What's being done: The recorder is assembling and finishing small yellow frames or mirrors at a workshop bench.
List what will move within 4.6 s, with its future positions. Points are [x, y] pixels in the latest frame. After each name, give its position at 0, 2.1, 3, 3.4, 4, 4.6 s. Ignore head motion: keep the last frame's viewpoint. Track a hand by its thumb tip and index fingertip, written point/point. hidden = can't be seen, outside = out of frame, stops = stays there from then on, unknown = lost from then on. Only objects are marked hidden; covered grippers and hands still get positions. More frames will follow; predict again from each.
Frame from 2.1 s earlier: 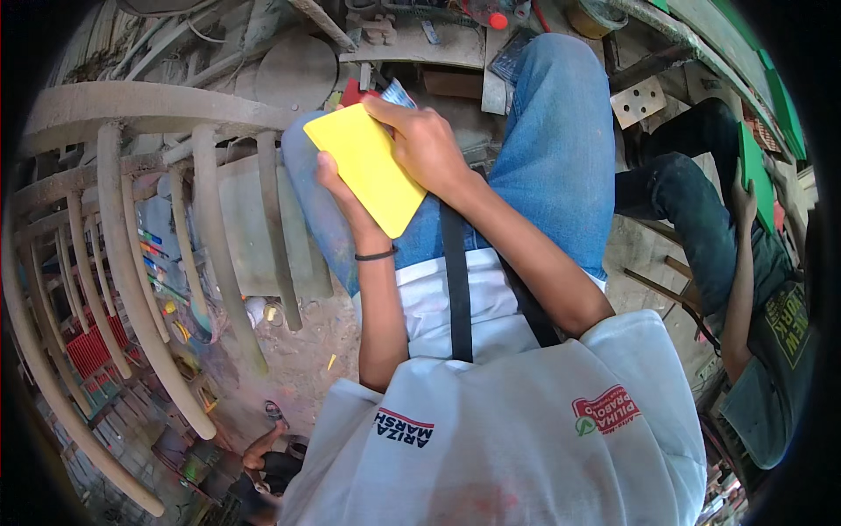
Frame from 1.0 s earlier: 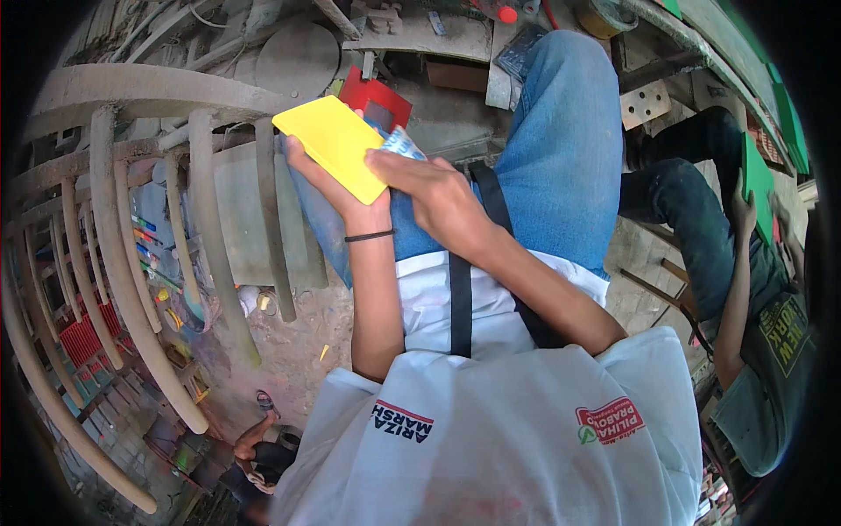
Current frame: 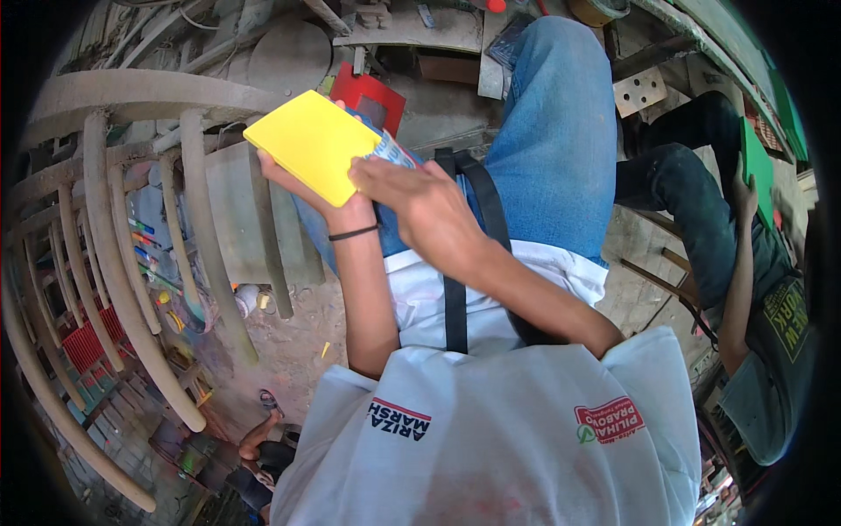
yellow painted panel: [311, 146] [294, 157] [298, 109] [286, 69] [341, 45] [328, 112]
sandpaper piece with blue printed back: [392, 153] outside [403, 29] [379, 95] outside outside
left hand: [268, 142]/[303, 106] [333, 131]/[257, 98] [229, 89]/[276, 49] [220, 58]/[271, 18] [288, 20]/[332, 2] [267, 95]/[332, 61]
right hand: [404, 197]/[363, 171] [405, 78]/[325, 46] [453, 152]/[360, 107] [437, 187]/[336, 135] [366, 33]/outside unknown

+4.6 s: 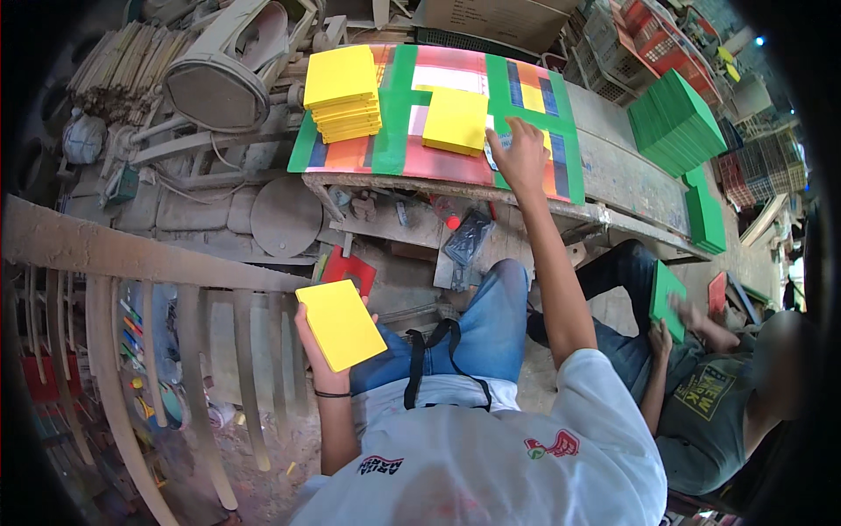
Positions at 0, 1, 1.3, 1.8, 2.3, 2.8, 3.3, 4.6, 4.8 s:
yellow painted panel: [340, 323] [316, 324] [321, 317] [326, 316] [318, 318] [310, 325] [299, 324] [338, 321] [330, 321]
sandpaper piece with blue printed back: [495, 155] [542, 159] stops
small stack of yellow panels: [456, 120] [454, 114] [478, 87] [559, 127] [557, 111] [517, 118] stops
yellow panel with brown back: hidden hidden [454, 123] [454, 123] [454, 123] [454, 123] [446, 124] [545, 248] [563, 261]
left hand: [301, 303]/[342, 285] [277, 307]/[316, 286] [282, 300]/[321, 276] [285, 296]/[327, 273] [277, 301]/[321, 278] [267, 311]/[307, 286] [260, 312]/[294, 289] [295, 300]/[346, 272] [286, 303]/[335, 273]
right hand: [486, 135]/[505, 114] [429, 117]/[471, 89] [453, 79]/[494, 66] [548, 107]/[559, 102] [542, 97]/[567, 88] [486, 119]/[517, 92] [427, 110]/[450, 90] [525, 238]/[488, 225] [542, 243]/[504, 232]

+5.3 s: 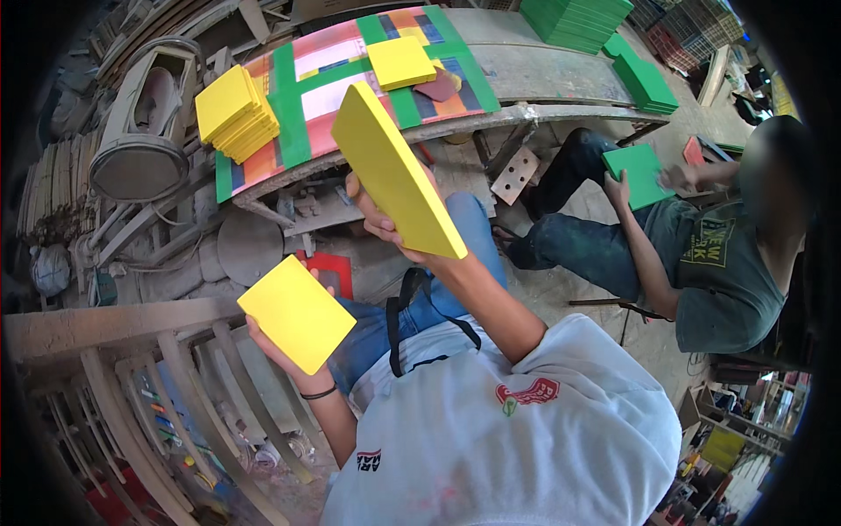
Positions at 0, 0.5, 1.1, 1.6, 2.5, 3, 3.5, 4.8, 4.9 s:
yellow painted panel: [296, 313] [297, 314] [299, 315] [300, 314] [301, 306] [300, 320] [277, 328] [271, 337] [269, 340]
yellow panel with brown back: [397, 171] [381, 192] [363, 236] [347, 242] [343, 268] [398, 229] [336, 114] [342, 108] [342, 108]
left hand: [247, 313]/[284, 270] [246, 314]/[284, 268] [248, 318]/[283, 269] [252, 316]/[275, 279] [252, 309]/[285, 256] [251, 323]/[286, 274] [231, 335]/[258, 288] [229, 345]/[249, 305] [228, 349]/[248, 308]
right hand: [375, 171]/[360, 154] [370, 173]/[367, 152] [377, 188]/[361, 161] [375, 196]/[369, 165] [347, 233]/[343, 195] [444, 200]/[362, 215] [329, 110]/[353, 81] [377, 75]/[406, 38] [377, 65]/[408, 30]

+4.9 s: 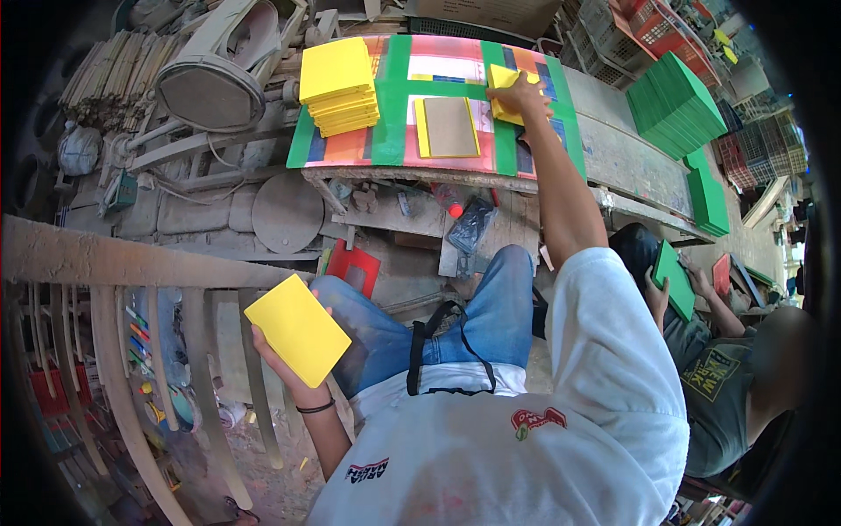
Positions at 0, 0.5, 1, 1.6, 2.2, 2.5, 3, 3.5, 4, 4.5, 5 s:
yellow painted panel: [297, 329] [301, 336] [326, 316] [336, 323] [336, 329] [336, 326] [371, 321] [385, 331] [394, 352] [354, 351] [343, 350]
small stack of yellow panels: [515, 95] [503, 107] [517, 147] [575, 248] [634, 296] [639, 324] [587, 285] [423, 315] [467, 275] [536, 195] [495, 151]
yellow panel with brown back: hidden hidden hidden hidden hidden hidden hidden [410, 314] [390, 313] [339, 328] [328, 328]
left hand: [251, 324]/[284, 289] [254, 329]/[287, 294] [271, 308]/[321, 266] [284, 314]/[330, 275] [289, 317]/[329, 280] [286, 319]/[329, 282] [314, 302]/[373, 263] [332, 303]/[379, 272] [332, 306]/[376, 265] [284, 330]/[339, 283] [281, 331]/[324, 290]
right hand: [486, 95]/[524, 73] [486, 101]/[506, 86] [559, 160]/[512, 121] [612, 262]/[539, 192] [660, 304]/[662, 235] [653, 323]/[673, 258] [601, 326]/[532, 259] [418, 347]/[427, 243] [451, 301]/[457, 216] [593, 202]/[533, 156] [546, 153]/[497, 116]

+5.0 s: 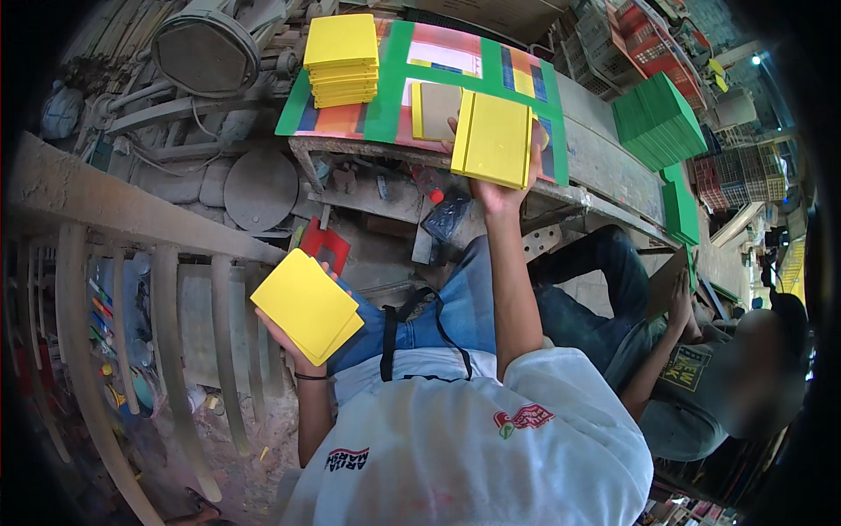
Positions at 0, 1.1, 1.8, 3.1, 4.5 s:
yellow painted panel: [319, 326] [324, 313] [323, 315] [322, 314] [390, 281]
small stack of yellow panels: [493, 138] [448, 114] [474, 68] [446, 106] [446, 106]
yellow panel with brown back: [436, 112] hidden [470, 68] [442, 99] [458, 101]
yellow panel with brown back: [305, 302] [313, 293] [311, 295] [311, 296] [433, 267]
left hand: [255, 303]/[303, 262] [270, 294]/[311, 260] [270, 295]/[310, 261] [270, 297]/[308, 262] [338, 250]/[411, 198]
right hand: [543, 145]/[499, 106] [439, 111]/[474, 105] [460, 61]/[460, 45] [422, 116]/[460, 76] [454, 286]/[455, 253]

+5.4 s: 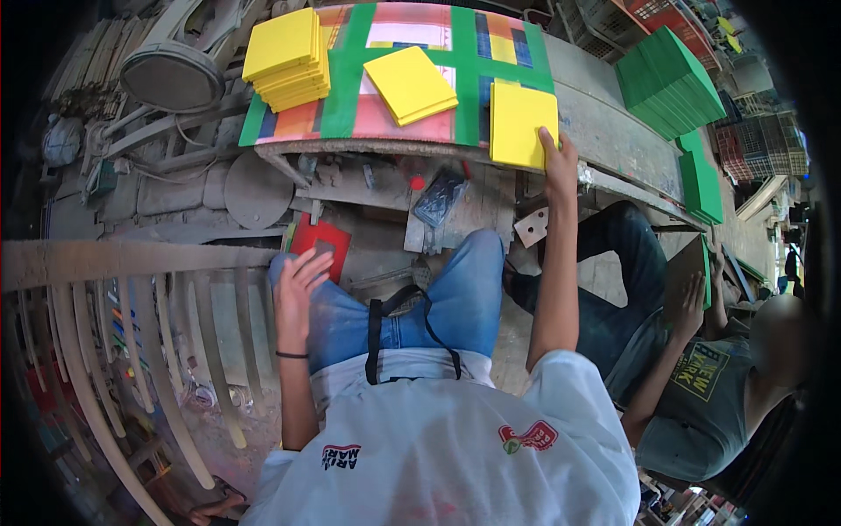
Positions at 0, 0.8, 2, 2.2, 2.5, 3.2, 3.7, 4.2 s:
left hand: [283, 259]/[315, 247] [331, 463]/[331, 455] outside outside/[416, 525] outside/[335, 525] [201, 514]/[203, 509] [147, 427]/[150, 426] [150, 401]/[150, 400]
right hand: [541, 129]/[538, 128] [532, 331]/[531, 334] [355, 452]/[365, 448] [324, 456]/[326, 456] [278, 435]/[282, 436] [169, 433]/[173, 433] [134, 402]/[136, 398] [141, 400]/[139, 391]

